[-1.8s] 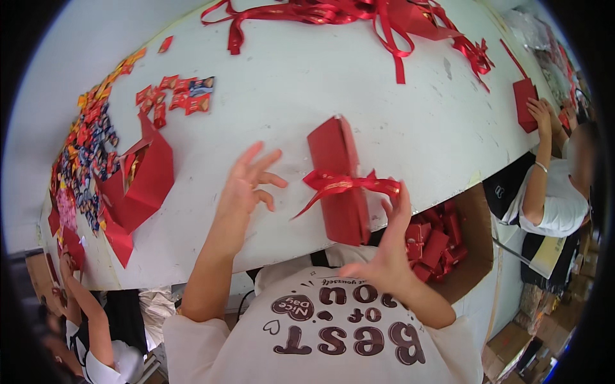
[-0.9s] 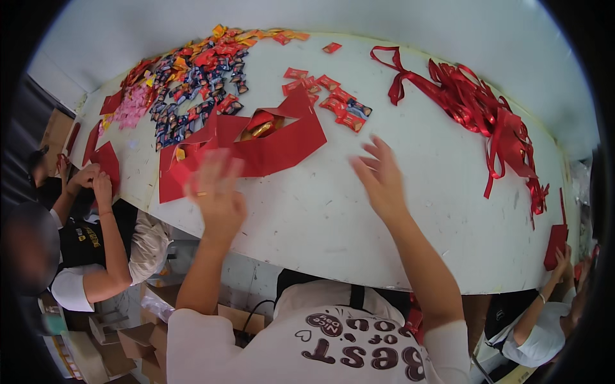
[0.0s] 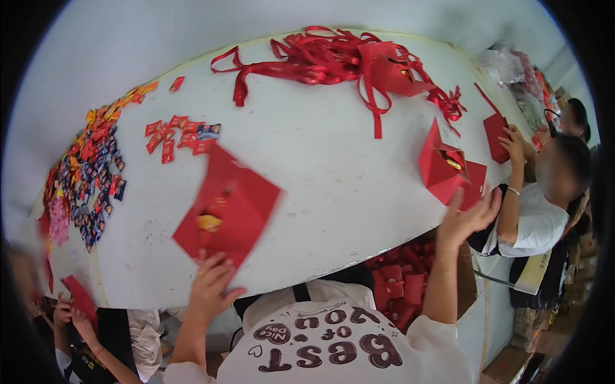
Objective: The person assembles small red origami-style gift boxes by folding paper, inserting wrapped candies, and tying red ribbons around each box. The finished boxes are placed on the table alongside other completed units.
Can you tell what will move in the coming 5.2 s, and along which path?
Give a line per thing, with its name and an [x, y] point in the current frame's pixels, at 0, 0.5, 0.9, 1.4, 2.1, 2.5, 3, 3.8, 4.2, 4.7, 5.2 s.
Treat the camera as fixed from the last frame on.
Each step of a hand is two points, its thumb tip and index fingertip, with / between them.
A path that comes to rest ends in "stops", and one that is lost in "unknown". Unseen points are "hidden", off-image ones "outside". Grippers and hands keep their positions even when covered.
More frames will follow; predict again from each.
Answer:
red paper gift box with candies: [227, 211] [283, 216] [295, 221] [290, 210] [335, 227] [313, 228] [286, 249] [249, 204] [277, 225] [294, 232] [293, 227]
left hand: [243, 290]/[234, 270] [266, 244]/[223, 191] [275, 264]/[274, 193] [273, 269]/[244, 216] [300, 252]/[297, 218] [283, 260]/[273, 219] [268, 270]/[249, 235] [211, 200]/[217, 195] [276, 267]/[223, 202] [306, 264]/[254, 217] [307, 262]/[258, 227]
right hand: [455, 189]/[475, 180] [325, 215]/[341, 190] [338, 220]/[348, 196] [302, 268]/[325, 230] [363, 244]/[362, 216] [354, 243]/[346, 226] [320, 264]/[311, 217] [335, 180]/[287, 173] [324, 220]/[328, 198] [309, 250]/[315, 245] [298, 230]/[306, 227]

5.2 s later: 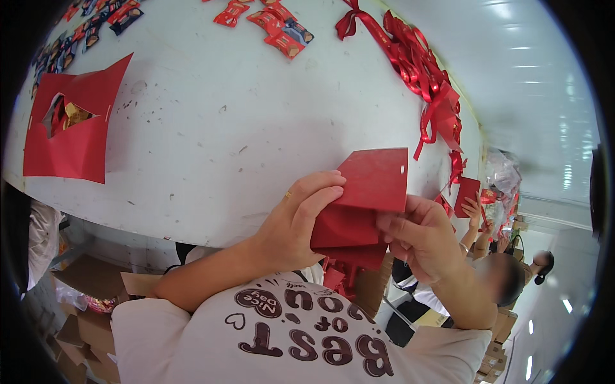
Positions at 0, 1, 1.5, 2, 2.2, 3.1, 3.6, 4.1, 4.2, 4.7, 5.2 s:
red paper gift box with candies: [360, 204] [366, 215] [369, 225] [368, 222] [343, 201] [327, 178] [323, 174] [336, 166] stops
red satin ribbon: [424, 134] [424, 134] [424, 134] [424, 134] [424, 134] [424, 134] [425, 138] [394, 194] [385, 199] [378, 202] [379, 206]
left hand: [344, 241]/[345, 190] [343, 251]/[344, 196] [346, 247]/[342, 204] [339, 244]/[352, 208] [331, 228]/[327, 185] [310, 185]/[320, 161] [307, 186]/[315, 165] [308, 172]/[319, 159] [308, 174]/[319, 161] [305, 175]/[317, 167] [298, 179]/[322, 167]
right hand: [383, 217]/[380, 213] [391, 242]/[344, 226] [398, 249]/[354, 224] [421, 236]/[373, 221] [444, 261]/[427, 190] [334, 190]/[348, 160] [405, 161]/[410, 153] [364, 197]/[329, 194] [357, 199]/[320, 194] [321, 203]/[318, 182] [323, 190]/[315, 201]

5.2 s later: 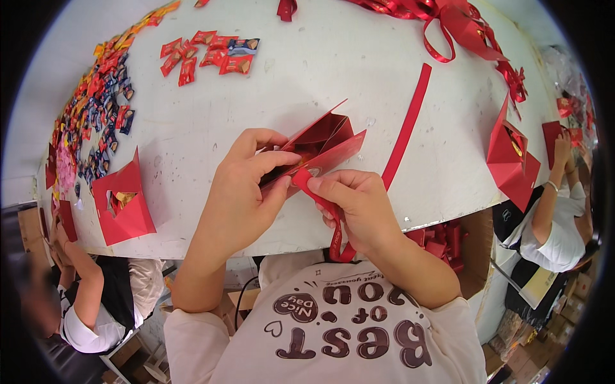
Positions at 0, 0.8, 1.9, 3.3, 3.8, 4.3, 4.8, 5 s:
red paper gift box with candies: [312, 154] [310, 160] [293, 176] [303, 167] stops
red satin ribbon: [390, 173] [404, 143] [392, 165] [298, 155] [290, 151] [319, 176] [364, 187] [371, 189]
left hand: [280, 180]/[298, 159] [286, 161]/[287, 154] [266, 159]/[281, 141] [100, 91]/[121, 92] [109, 57]/[138, 38] [80, 45]/[119, 17] [409, 137]/[394, 85] [394, 96]/[388, 92]
right hand: [312, 179]/[312, 193] [323, 166]/[328, 158] [298, 148]/[307, 164] [417, 198]/[414, 175] [388, 219]/[391, 164] [498, 193]/[496, 177] [427, 80]/[444, 44] [437, 88]/[458, 17]

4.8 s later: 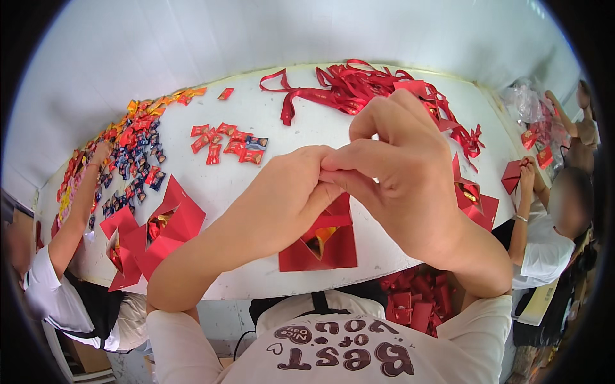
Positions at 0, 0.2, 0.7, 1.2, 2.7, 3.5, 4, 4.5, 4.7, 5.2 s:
red paper gift box with candies: [320, 235] [320, 235] [320, 235] [320, 235] [328, 197] [331, 228] [333, 237] [336, 231] [340, 232] [337, 228]
red satin ribbon: [327, 217] [330, 216] [315, 220] [331, 189] [309, 237] [338, 224] [354, 226] [348, 226] [342, 226] [331, 225]
left hand: [343, 191]/[339, 171] [334, 175]/[336, 174] [325, 189]/[345, 169] [258, 160]/[276, 163] [299, 244]/[308, 248] [325, 230]/[331, 226] [340, 233]/[339, 234] [335, 231]/[338, 229] [331, 226]/[336, 221] [314, 215]/[315, 198]
right hand: [341, 167]/[339, 155] [339, 169]/[341, 146] [363, 172]/[353, 159] [406, 169]/[402, 183] [337, 224]/[325, 210] [358, 238]/[347, 241] [359, 208]/[367, 206] [350, 249]/[352, 238] [352, 235]/[357, 224] [350, 234]/[357, 232]

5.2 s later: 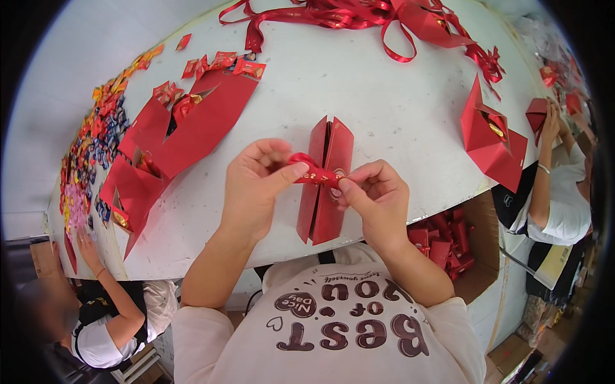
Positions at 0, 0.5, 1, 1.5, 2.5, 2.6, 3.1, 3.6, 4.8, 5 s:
red paper gift box with candies: [324, 180] [319, 173] [320, 175] [466, 265] hidden hidden hidden hidden hidden hidden
red satin ribbon: [317, 175] [317, 171] [324, 174] [482, 277] hidden hidden hidden hidden hidden hidden
red paper gift box with candies: [204, 113] [204, 113] [204, 113] [204, 113] [391, 140] [411, 139] [437, 102] [437, 90] stops
red paper gift box with candies: [147, 149] [147, 149] [147, 149] [147, 149] [160, 144] [161, 144] [263, 191] [258, 207] [247, 208] [249, 200]
left hand: [292, 164]/[292, 141] [274, 167]/[279, 157] [254, 160]/[261, 142] [245, 195]/[246, 152] [199, 199]/[180, 175] [189, 197]/[178, 177] [308, 257]/[319, 234] [273, 250]/[264, 236] [254, 241]/[245, 220] [263, 228]/[262, 210]
right hand: [346, 183]/[354, 180] [355, 178]/[357, 180] [371, 200]/[372, 164] [456, 282]/[467, 279] [418, 172]/[426, 156] [436, 171]/[443, 156] [470, 121]/[468, 113] [247, 182]/[266, 162] [307, 221]/[291, 201] [300, 108]/[294, 100]

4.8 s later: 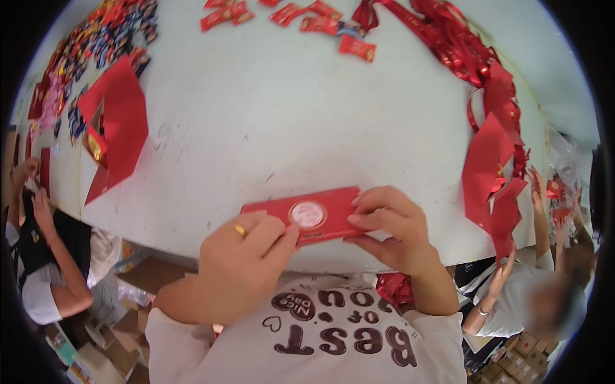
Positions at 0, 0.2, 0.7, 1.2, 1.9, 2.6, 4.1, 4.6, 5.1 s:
bunch of red ribbons: hidden hidden [400, 37] [448, 77] [442, 91] [397, 136] [518, 158] [484, 100] [555, 102]
left hand: [289, 251]/[293, 227] [308, 241]/[319, 224] [311, 246]/[315, 223] [416, 108]/[419, 67] [451, 118]/[451, 102] outside/[337, 7] outside unknown
right hand: [349, 243]/[351, 223] [400, 130]/[396, 117] [393, 73]/[393, 69] [488, 73]/[485, 59] [450, 100]/[449, 96] [544, 149]/[547, 153] [566, 127]/[568, 146] [538, 64]/[525, 57] unknown

